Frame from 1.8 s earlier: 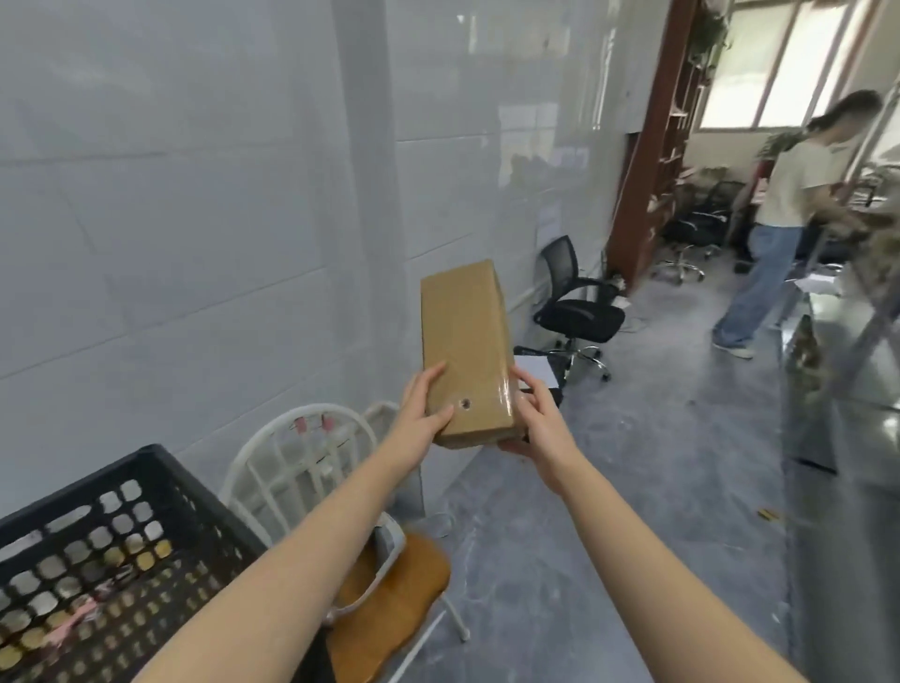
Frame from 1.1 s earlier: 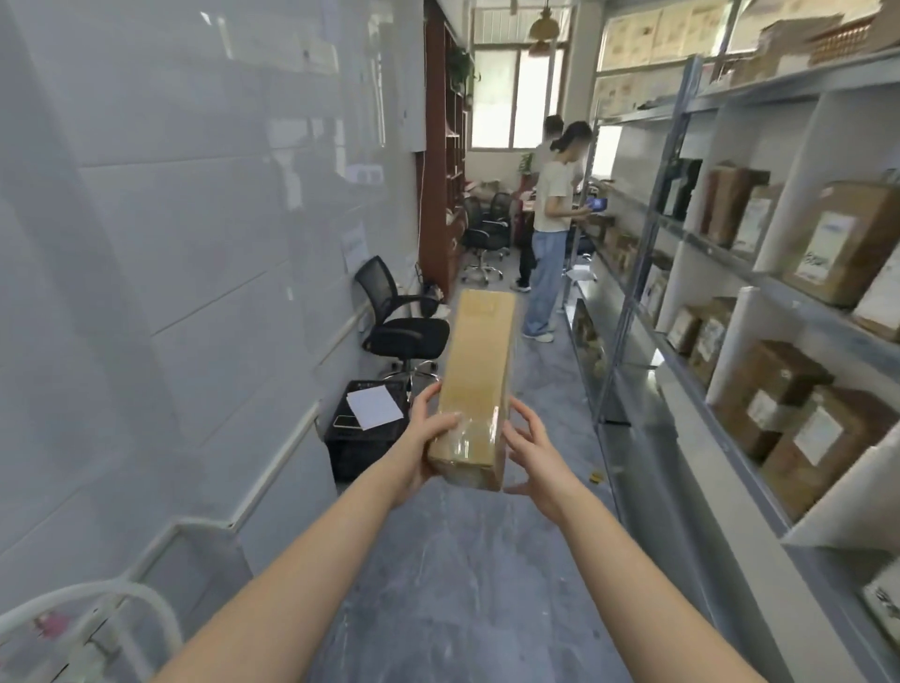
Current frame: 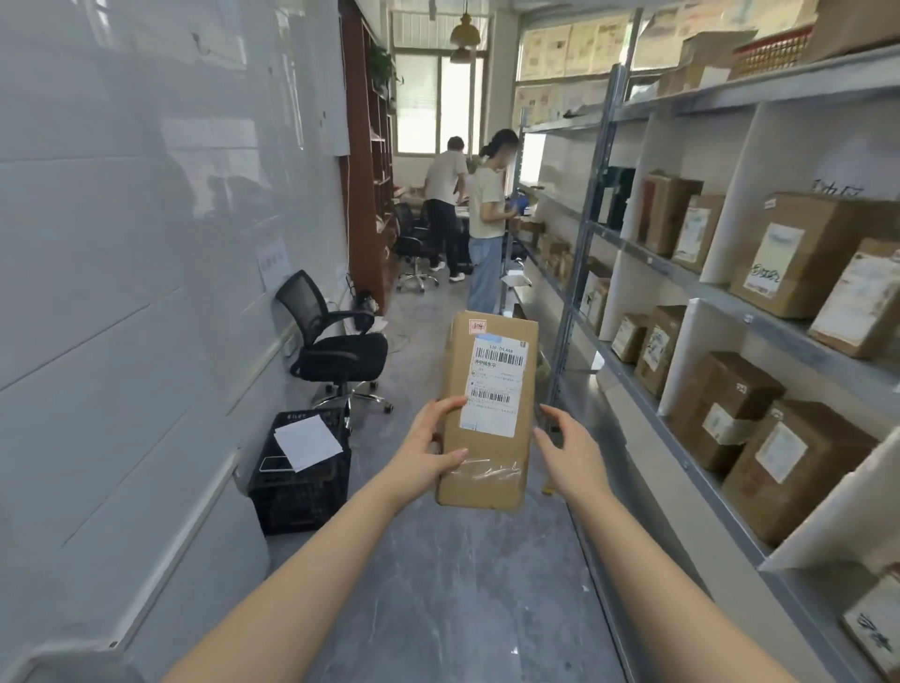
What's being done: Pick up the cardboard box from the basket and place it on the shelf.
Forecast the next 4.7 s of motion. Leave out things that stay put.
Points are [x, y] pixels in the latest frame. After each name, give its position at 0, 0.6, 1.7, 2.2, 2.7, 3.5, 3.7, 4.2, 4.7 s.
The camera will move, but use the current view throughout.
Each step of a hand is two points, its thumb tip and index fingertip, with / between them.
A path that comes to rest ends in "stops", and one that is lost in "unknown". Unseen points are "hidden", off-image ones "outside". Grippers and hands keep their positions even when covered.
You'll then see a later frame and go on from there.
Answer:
tall cardboard box with white barcode label: [487, 411] [590, 363] [752, 449] outside outside outside outside outside outside
left hand: [465, 453]/[469, 399] [569, 395]/[574, 353] [714, 469]/[749, 417] [851, 589]/outside outside outside outside outside outside
right hand: [534, 425]/[541, 402] [626, 393]/[635, 376] [797, 535]/[856, 533] outside outside outside outside outside outside

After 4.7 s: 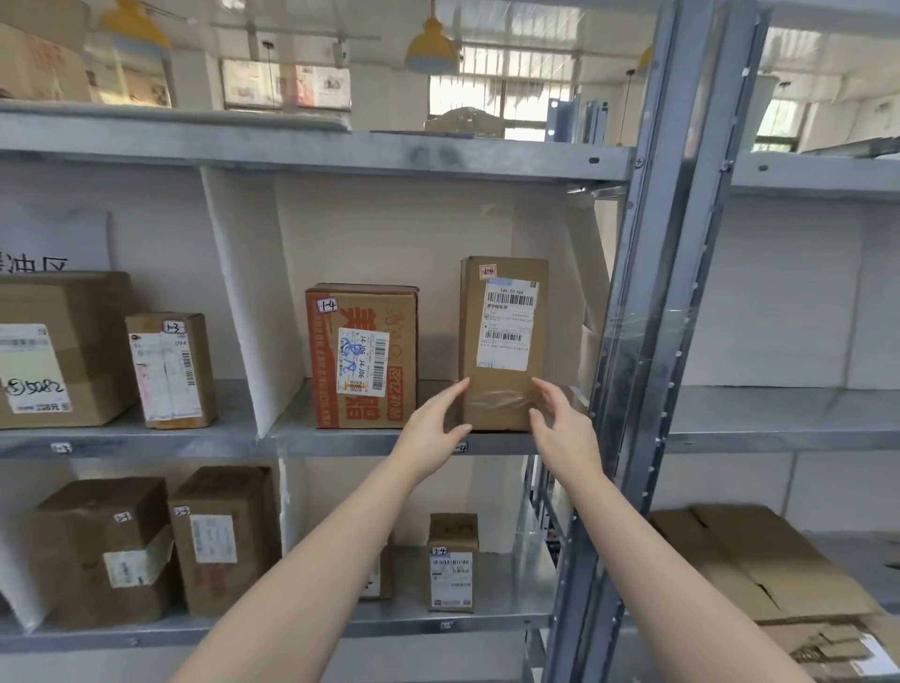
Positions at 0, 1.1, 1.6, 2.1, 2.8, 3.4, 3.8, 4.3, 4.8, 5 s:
left hand: [468, 424]/[466, 374] [623, 529]/[614, 486] outside outside unknown
right hand: [534, 408]/[535, 377] [689, 535]/[681, 493] outside outside unknown

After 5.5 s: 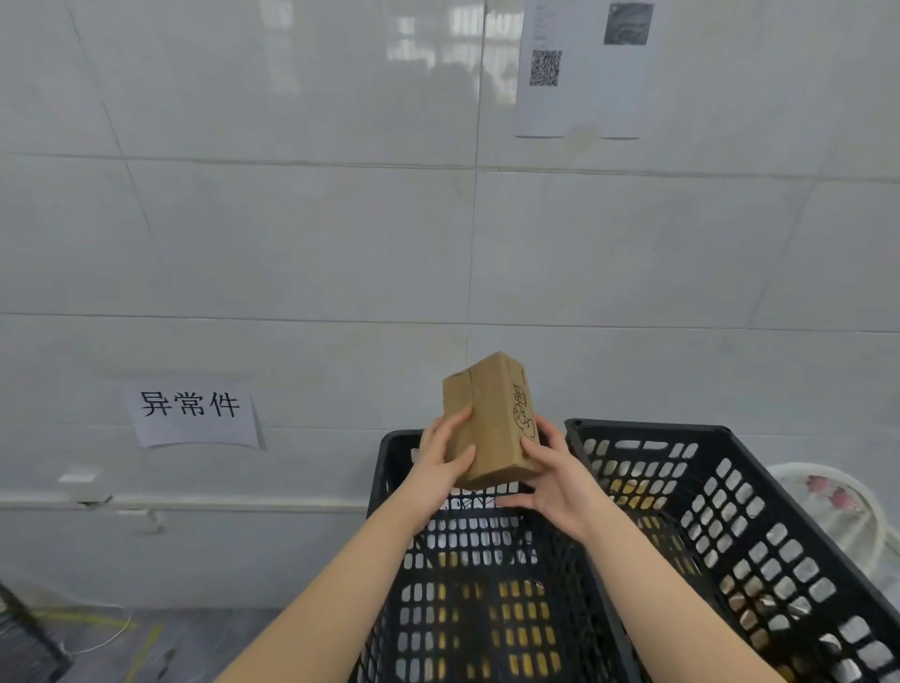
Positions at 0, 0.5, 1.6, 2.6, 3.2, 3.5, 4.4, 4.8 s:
small flat cardboard box with white and blue label: [491, 420] [495, 417] [735, 464] outside hidden hidden hidden hidden
left hand: [481, 440]/[475, 401] [498, 436]/[460, 387] [687, 492]/[709, 431] outside unknown
right hand: [519, 440]/[521, 413] [517, 447]/[517, 416] [805, 524]/[824, 487] outside unknown

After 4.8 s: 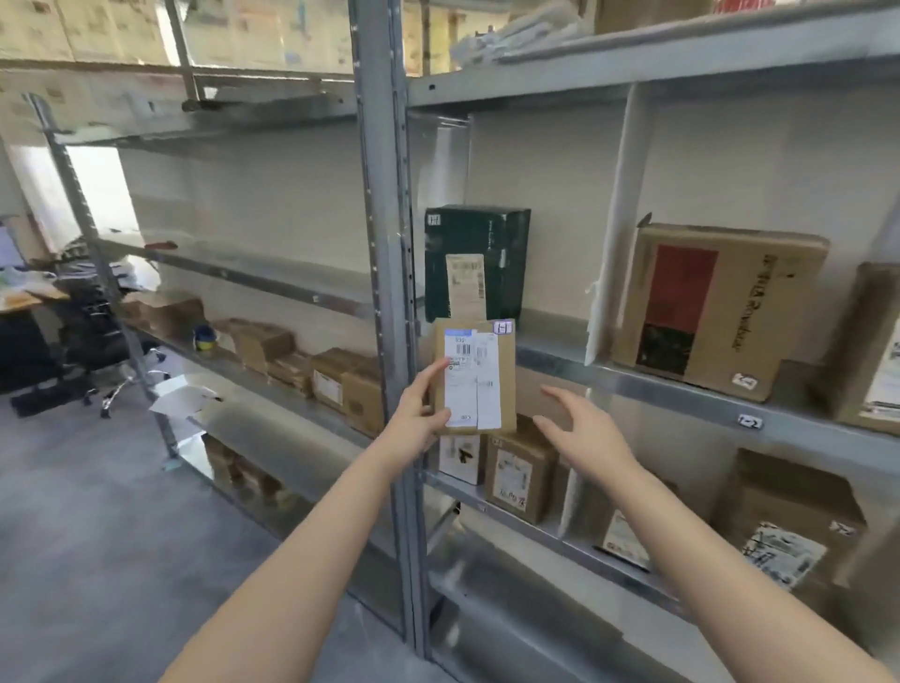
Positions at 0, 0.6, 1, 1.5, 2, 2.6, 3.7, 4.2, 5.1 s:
small flat cardboard box with white and blue label: [475, 376] [528, 296] [528, 303] [543, 295] stops
left hand: [451, 413]/[454, 362] [507, 325]/[507, 280] [502, 333]/[513, 296] [505, 336]/[524, 302] [509, 344]/[518, 309] [507, 350]/[511, 320] [434, 329]/[440, 303] [437, 315]/[444, 288] [502, 327]/[513, 300]
right hand: [536, 415]/[541, 383] [546, 338]/[553, 307] [537, 342]/[550, 315] [543, 348]/[563, 309] [534, 349]/[555, 320] [537, 345]/[559, 322] [463, 327]/[477, 302] [467, 321]/[479, 295] [538, 339]/[558, 315]

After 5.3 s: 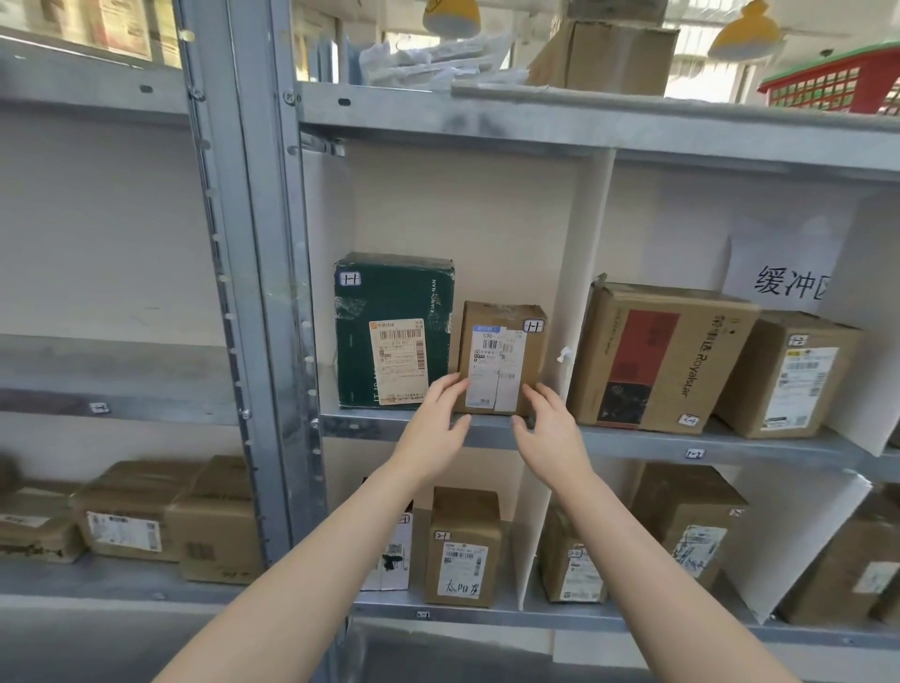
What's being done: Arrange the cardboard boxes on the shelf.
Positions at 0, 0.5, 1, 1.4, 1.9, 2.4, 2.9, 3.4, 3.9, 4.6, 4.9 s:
wide cardboard box with red and black panel: [661, 359] [661, 359] [661, 359] [654, 357] [626, 352] stops
small cardboard box with white and yellow label: [790, 376] [790, 376] [790, 376] [790, 376] [790, 376] [785, 373] [777, 371] [767, 369] stops
left hand: [469, 410]/[468, 375] [521, 437]/[527, 403] [641, 416]/[644, 378] [622, 420]/[612, 381] [657, 420]/[652, 386] [801, 423]/[790, 383] [790, 415]/[789, 387] [783, 411]/[772, 379] [788, 412]/[768, 381] outside outside
right hand: [515, 411]/[524, 381] [573, 446]/[574, 410] [724, 423]/[723, 390] [718, 412]/[708, 381] [751, 419]/[738, 386] [855, 425]/[842, 391] [837, 410]/[823, 379] [831, 413]/[817, 387] [840, 419]/[827, 388] outside outside

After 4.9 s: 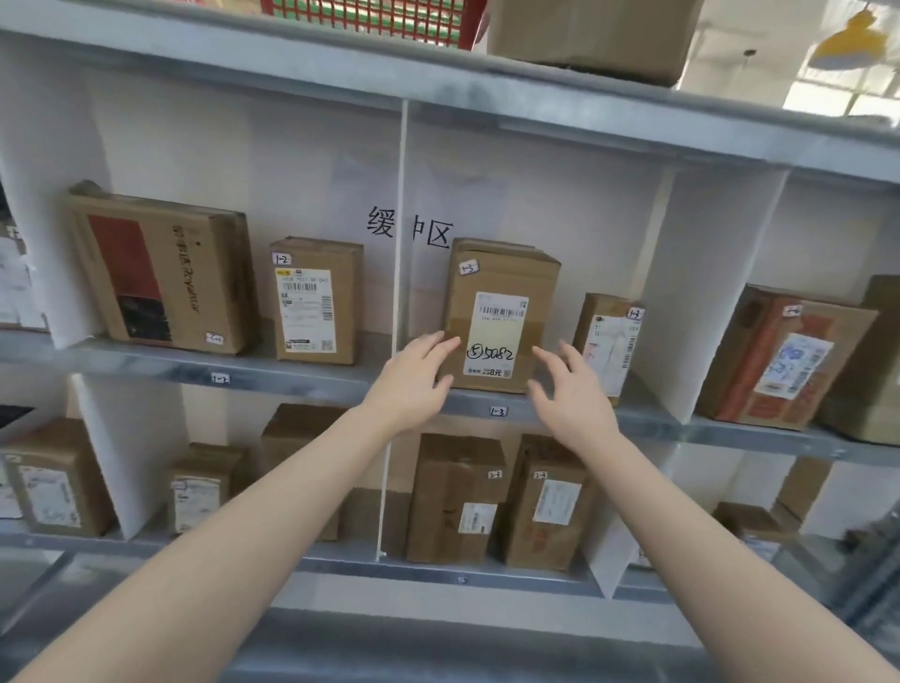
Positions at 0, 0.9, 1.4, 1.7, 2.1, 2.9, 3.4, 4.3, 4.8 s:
slim cardboard box with white label: [609, 345] [609, 345] [609, 345] [599, 347] [584, 338] [593, 341] stops
left hand: [450, 372]/[454, 332] [463, 373]/[461, 343] [584, 378]/[586, 343] [591, 373]/[586, 344] [577, 370]/[570, 340] [592, 392]/[591, 365] [759, 416]/[760, 376] [785, 394]/[764, 361] [761, 387]/[744, 349]
right hand: [529, 377]/[535, 345] [538, 374]/[537, 346] [638, 381]/[634, 355] [624, 378]/[613, 354] [609, 371]/[597, 352] [634, 399]/[626, 372] [804, 431]/[798, 399] [851, 401]/[833, 378] [819, 390]/[805, 374]

